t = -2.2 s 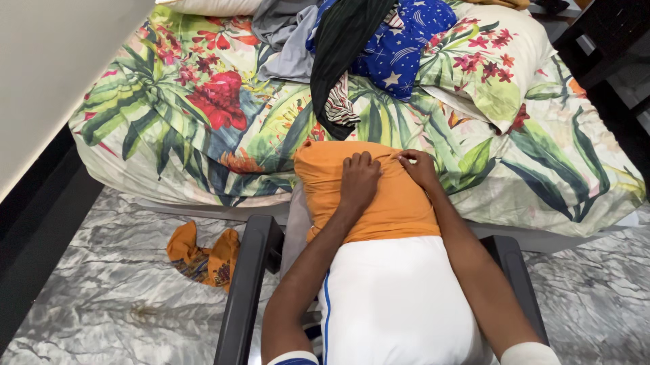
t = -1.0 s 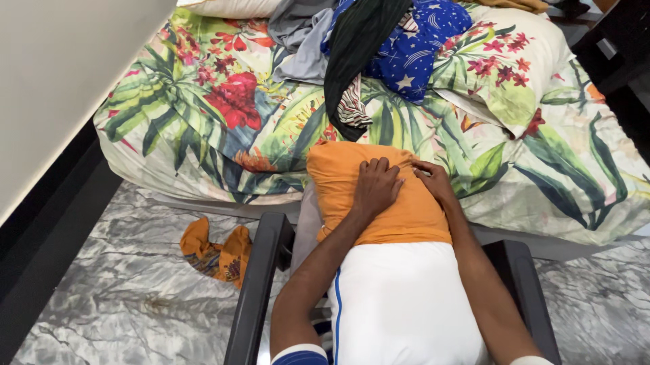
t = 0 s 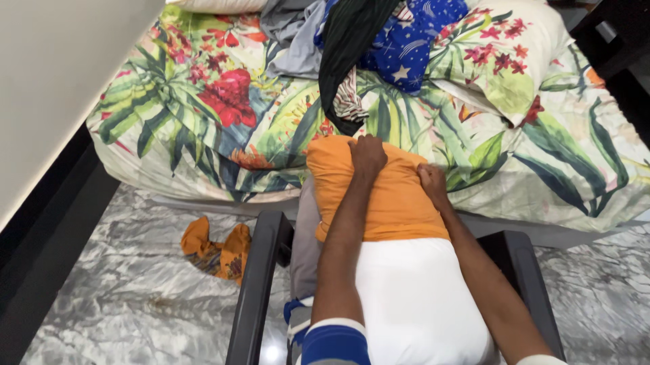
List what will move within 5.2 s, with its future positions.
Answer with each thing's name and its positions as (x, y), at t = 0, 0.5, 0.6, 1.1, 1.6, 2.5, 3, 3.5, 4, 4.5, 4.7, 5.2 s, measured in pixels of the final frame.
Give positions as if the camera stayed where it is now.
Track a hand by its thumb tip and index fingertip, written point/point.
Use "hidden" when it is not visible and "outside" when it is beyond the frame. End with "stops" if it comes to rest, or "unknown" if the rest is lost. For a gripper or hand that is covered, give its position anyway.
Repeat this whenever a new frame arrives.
orange pillowcase with elephant print: (380, 195) (379, 196) (378, 194) (378, 194) (377, 191) (377, 194) (375, 193) (373, 194) (368, 195) (366, 192) (365, 190) (371, 191)
white pillow with blue piping: (408, 284) (406, 284) (405, 282) (405, 278) (400, 275) (398, 279) (394, 276) (395, 281) (397, 281) (391, 277) (394, 276) (389, 274)
left hand: (376, 150)/(375, 147) (377, 158)/(370, 156) (379, 155)/(370, 152) (372, 148)/(360, 162) (377, 179)/(357, 169) (375, 182)/(359, 192) (354, 174)/(344, 182) (342, 174)/(328, 179) (332, 178)/(324, 193) (316, 140)/(305, 139) (307, 129)/(302, 131) (327, 147)/(311, 143)
right hand: (418, 166)/(421, 172) (414, 170)/(419, 180) (414, 168)/(419, 177) (413, 167)/(409, 168) (407, 171)/(407, 156) (391, 178)/(397, 176) (398, 167)/(407, 169) (402, 169)/(416, 183) (367, 182)/(393, 189) (356, 186)/(350, 164) (349, 179)/(348, 169) (351, 188)/(351, 179)

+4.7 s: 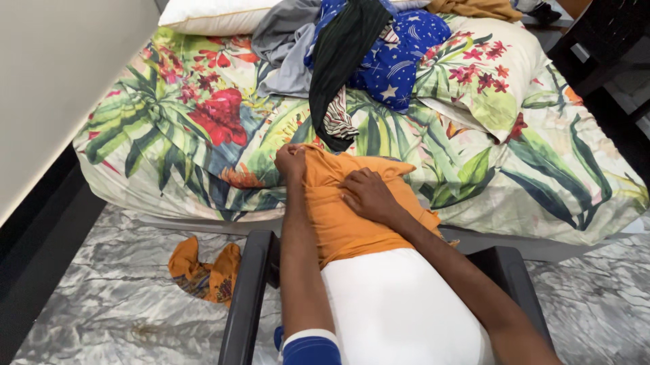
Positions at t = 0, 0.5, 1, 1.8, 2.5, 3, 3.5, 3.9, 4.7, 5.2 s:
orange pillowcase with elephant print: (359, 208) (364, 209) (362, 211) (363, 209) (373, 176) (362, 195) (364, 193) (358, 194) (359, 165) (366, 177)
white pillow with blue piping: (390, 296) (385, 294) (387, 295) (388, 295) (405, 276) (399, 288) (398, 293) (399, 290) (381, 266) (402, 286)
left hand: (299, 147)/(294, 149) (319, 165)/(303, 161) (319, 195)/(316, 202) (316, 196)/(315, 208) (318, 104)/(322, 121) (350, 202)/(347, 203) (368, 213)/(357, 221) (349, 209)/(338, 211) (333, 188)/(313, 184) (349, 231)/(315, 204)
right hand: (342, 197)/(341, 187) (344, 206)/(345, 197) (337, 209)/(341, 190) (344, 201)/(351, 185) (401, 176)/(402, 164) (394, 196)/(396, 195) (387, 206)/(396, 218) (388, 207)/(400, 203) (376, 210)/(376, 190) (346, 259)/(354, 254)

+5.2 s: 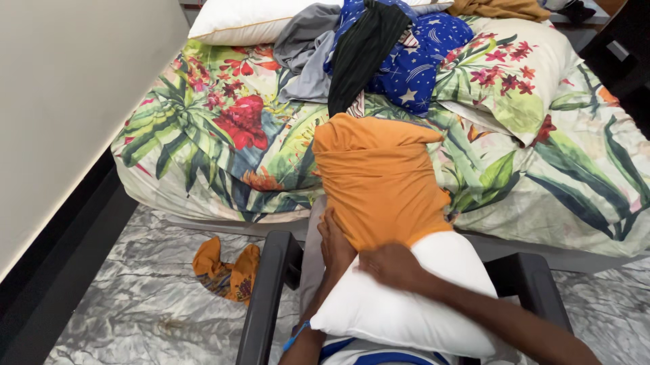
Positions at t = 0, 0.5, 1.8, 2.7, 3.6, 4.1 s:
orange pillowcase with elephant print: (381, 180) (380, 184) (394, 174) (388, 187) (399, 205) (384, 125)
white pillow with blue piping: (416, 289) (403, 285) (421, 278) (415, 287) (413, 306) (402, 239)
left hand: (364, 233)/(330, 206) (351, 243)/(352, 231) (461, 216)/(462, 208) (407, 250)/(394, 241) (388, 270)/(386, 275) (415, 205)/(411, 208)
right hand: (360, 261)/(368, 256) (411, 235)/(417, 222) (453, 226)/(463, 199) (454, 236)/(458, 227) (436, 276)/(429, 267) (445, 190)/(453, 188)

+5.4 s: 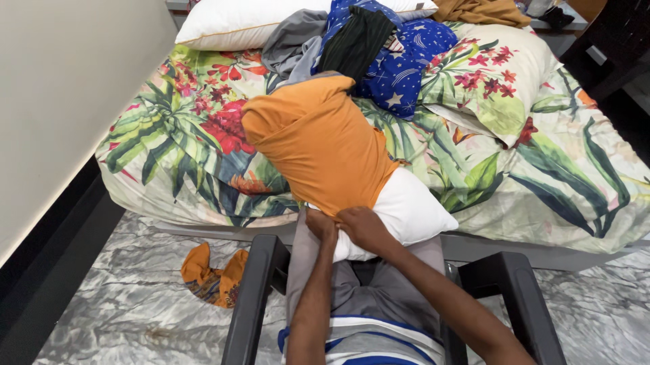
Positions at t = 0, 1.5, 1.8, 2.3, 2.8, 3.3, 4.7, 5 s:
orange pillowcase with elephant print: (323, 147) (325, 100) (324, 141) (305, 153) (309, 163) (315, 166) (359, 153) (353, 160)
white pillow with blue piping: (401, 211) (416, 143) (377, 205) (356, 228) (355, 248) (359, 254) (387, 238) (411, 230)
left hand: (329, 199)/(317, 203) (402, 184)/(406, 188) (343, 207)/(348, 203) (289, 212)/(276, 189) (340, 173)/(335, 156) (389, 214)/(364, 182) (338, 195)/(335, 192) (373, 233)/(366, 238)
right hand: (338, 225)/(338, 218) (411, 193)/(447, 187) (351, 252)/(355, 248) (350, 177)/(356, 147) (355, 210)/(362, 202) (388, 207)/(396, 191) (334, 247)/(338, 214) (346, 219)/(348, 204)

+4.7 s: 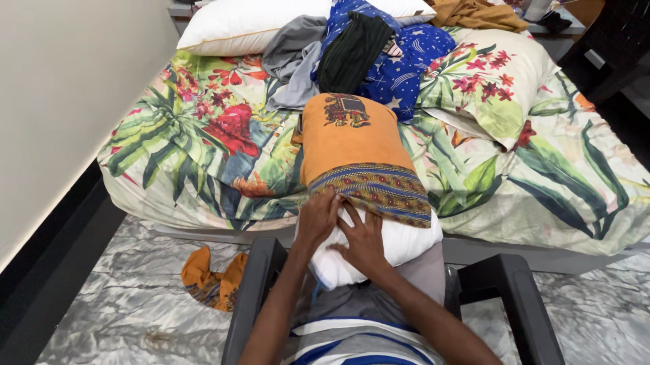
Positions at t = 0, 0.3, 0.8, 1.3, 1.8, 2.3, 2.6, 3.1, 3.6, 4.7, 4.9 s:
orange pillowcase with elephant print: (357, 157) (352, 163) (342, 171) (341, 174) (328, 170) (343, 171) (355, 175) (363, 166) (408, 89) (364, 165) (365, 172)
white pillow with blue piping: (386, 241) (410, 233) (409, 245) (411, 246) (389, 245) (341, 265) (389, 261) (407, 247) (455, 182) (379, 247) (377, 263)
left hand: (337, 198)/(334, 196) (372, 236)/(365, 240) (365, 254)/(349, 250) (409, 249)/(405, 247) (412, 203)/(416, 194) (425, 228)/(419, 219) (395, 251)/(385, 220) (403, 223)/(396, 203) (417, 239)/(420, 222) (389, 196)/(380, 169) (396, 212)/(384, 175)
right hand: (333, 250)/(337, 217) (346, 223)/(348, 208) (354, 252)/(352, 235) (411, 198)/(407, 208) (408, 208)/(411, 190) (401, 208)/(399, 201) (424, 224)/(420, 217) (434, 181)/(444, 166) (390, 205)/(388, 189) (386, 210)/(394, 212) (379, 242)/(395, 245)

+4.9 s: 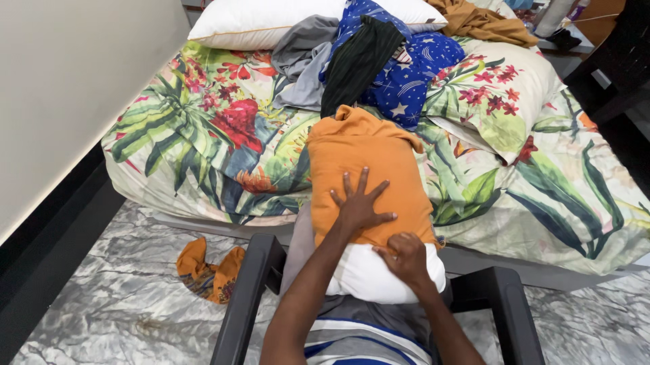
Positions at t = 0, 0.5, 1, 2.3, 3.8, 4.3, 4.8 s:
orange pillowcase with elephant print: (369, 178) (370, 181) (363, 184) (367, 223) (367, 227) (370, 233) (373, 235)
white pillow with blue piping: (374, 269) (387, 270) (345, 275) (378, 314) (379, 324) (386, 333) (389, 340)
left hand: (396, 220)/(386, 183) (395, 249)/(387, 231) (409, 264)/(402, 263) (363, 188)/(351, 181) (364, 167)/(365, 166) (365, 169)/(361, 165) (361, 153)/(358, 147)
right hand: (377, 248)/(393, 252) (404, 286)/(409, 230) (422, 230)/(421, 230) (412, 208)/(411, 200) (380, 181)/(382, 181) (384, 198)/(385, 198) (380, 213)/(384, 215)

